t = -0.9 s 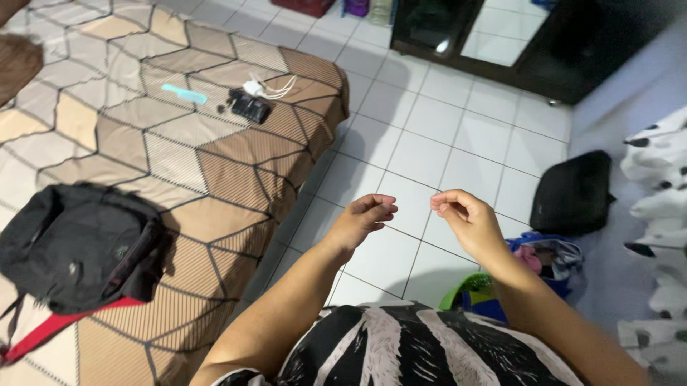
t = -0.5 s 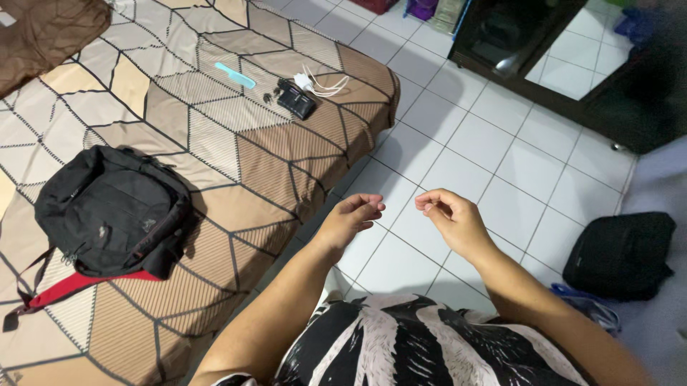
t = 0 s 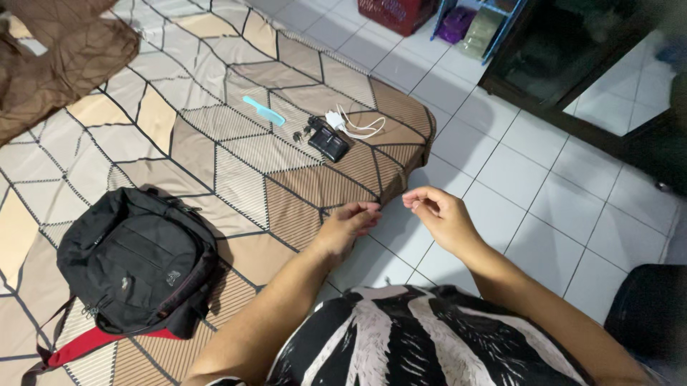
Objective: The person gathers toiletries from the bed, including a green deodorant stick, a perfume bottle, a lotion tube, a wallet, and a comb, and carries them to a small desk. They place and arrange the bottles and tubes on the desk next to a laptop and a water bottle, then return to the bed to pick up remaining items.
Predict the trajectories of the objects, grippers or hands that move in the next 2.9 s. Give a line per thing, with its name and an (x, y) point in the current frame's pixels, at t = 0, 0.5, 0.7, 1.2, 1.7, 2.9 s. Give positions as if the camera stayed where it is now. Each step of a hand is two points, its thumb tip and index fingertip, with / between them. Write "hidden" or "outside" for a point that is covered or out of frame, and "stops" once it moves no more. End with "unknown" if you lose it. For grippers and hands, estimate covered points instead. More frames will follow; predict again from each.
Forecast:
left hand: (370, 213)/(376, 210) (326, 166)/(332, 166) (326, 137)/(330, 139) (305, 132)/(309, 134) (284, 139)/(287, 141) (267, 150)/(272, 152)
right hand: (415, 205)/(408, 199) (368, 143)/(362, 142) (359, 111)/(353, 111) (322, 111)/(318, 112) (294, 126)/(292, 127) (282, 117)/(283, 118)

